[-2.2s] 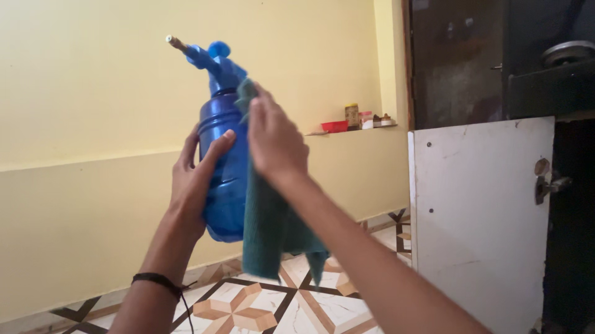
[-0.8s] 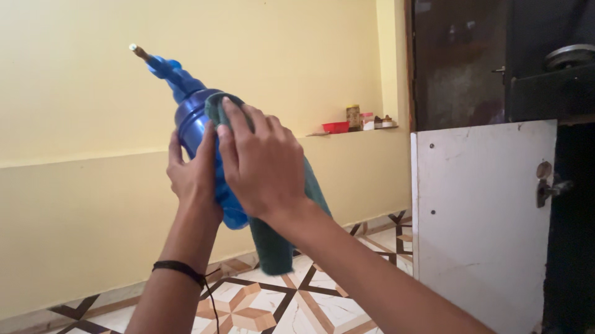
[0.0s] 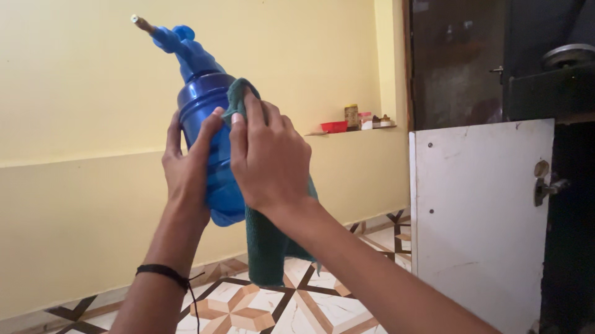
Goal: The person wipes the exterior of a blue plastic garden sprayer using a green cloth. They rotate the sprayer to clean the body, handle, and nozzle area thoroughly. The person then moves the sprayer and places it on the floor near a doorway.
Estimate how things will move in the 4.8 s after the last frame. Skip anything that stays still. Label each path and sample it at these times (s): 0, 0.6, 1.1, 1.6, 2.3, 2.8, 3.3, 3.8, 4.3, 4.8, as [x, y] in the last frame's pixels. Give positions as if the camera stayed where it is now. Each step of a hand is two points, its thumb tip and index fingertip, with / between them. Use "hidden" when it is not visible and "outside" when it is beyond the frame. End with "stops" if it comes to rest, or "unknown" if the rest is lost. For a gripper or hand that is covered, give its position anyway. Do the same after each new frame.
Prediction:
blue plastic pump sprayer: [214, 128] [236, 134] [247, 137] [216, 143] [222, 140] [253, 131] [202, 123] [234, 121] [217, 133] [199, 138]
green cloth: [271, 212] [307, 223] [290, 223] [273, 219] [278, 216] [303, 199] [264, 207] [297, 218] [286, 212] [255, 235]
left hand: [218, 117]/[185, 109] [214, 122]/[192, 118] [258, 135]/[220, 127] [223, 129]/[209, 131] [233, 125]/[208, 131] [239, 125]/[245, 124] [201, 110]/[202, 116] [217, 113]/[223, 114] [209, 121]/[211, 128] [154, 139]/[196, 127]
right hand: [238, 111]/[249, 90] [288, 129]/[267, 141] [298, 111]/[298, 121] [226, 111]/[225, 80] [243, 121]/[247, 93] [306, 83]/[291, 100] [224, 109]/[237, 85] [295, 103]/[287, 124] [251, 100]/[251, 92] [294, 139]/[270, 142]

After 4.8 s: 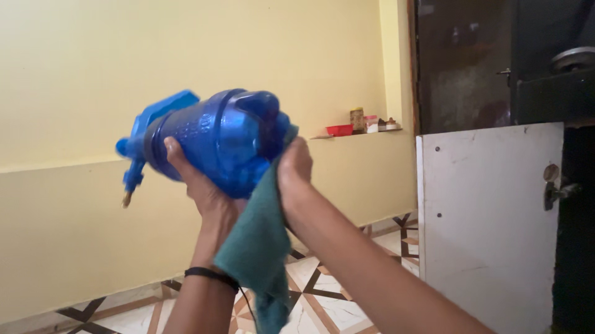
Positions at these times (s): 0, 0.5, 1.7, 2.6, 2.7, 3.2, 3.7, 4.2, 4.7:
blue plastic pump sprayer: [205, 142] [192, 154] [259, 173] [266, 138] [269, 134] [291, 119] [360, 104] [461, 82] outside
green cloth: [260, 237] [286, 266] hidden hidden hidden hidden hidden hidden hidden
left hand: [161, 145]/[202, 132] [221, 147]/[160, 170] [283, 192]/[221, 151] [284, 147]/[228, 108] [287, 143]/[229, 106] [309, 124]/[254, 89] [381, 110]/[323, 74] [492, 88]/[415, 50] outside/[538, 27]
right hand: [298, 141]/[274, 145] [284, 173]/[265, 174] [235, 160]/[272, 141] [241, 113]/[279, 82] [241, 109]/[281, 78] [261, 92]/[300, 56] [334, 78]/[377, 32] [429, 52]/outside [568, 41]/outside

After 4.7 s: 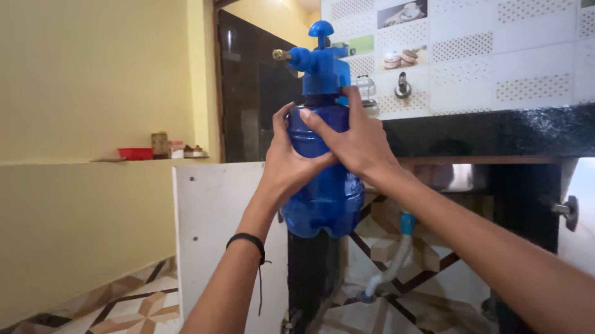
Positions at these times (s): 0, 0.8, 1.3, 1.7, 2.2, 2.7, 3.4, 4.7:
blue plastic pump sprayer: [322, 139] [340, 214] [330, 284] [352, 324] outside outside outside outside
left hand: [341, 152]/[292, 103] [343, 195]/[329, 180] [332, 269]/[326, 258] [352, 310]/[340, 289] [371, 320]/[381, 301] outside/[390, 321] outside/[387, 321] outside/[339, 324]
right hand: [304, 116]/[340, 87] [332, 202]/[351, 171] [321, 293]/[331, 245] [345, 331]/[351, 296] outside/[404, 319] outside outside/[394, 309] outside/[341, 323]

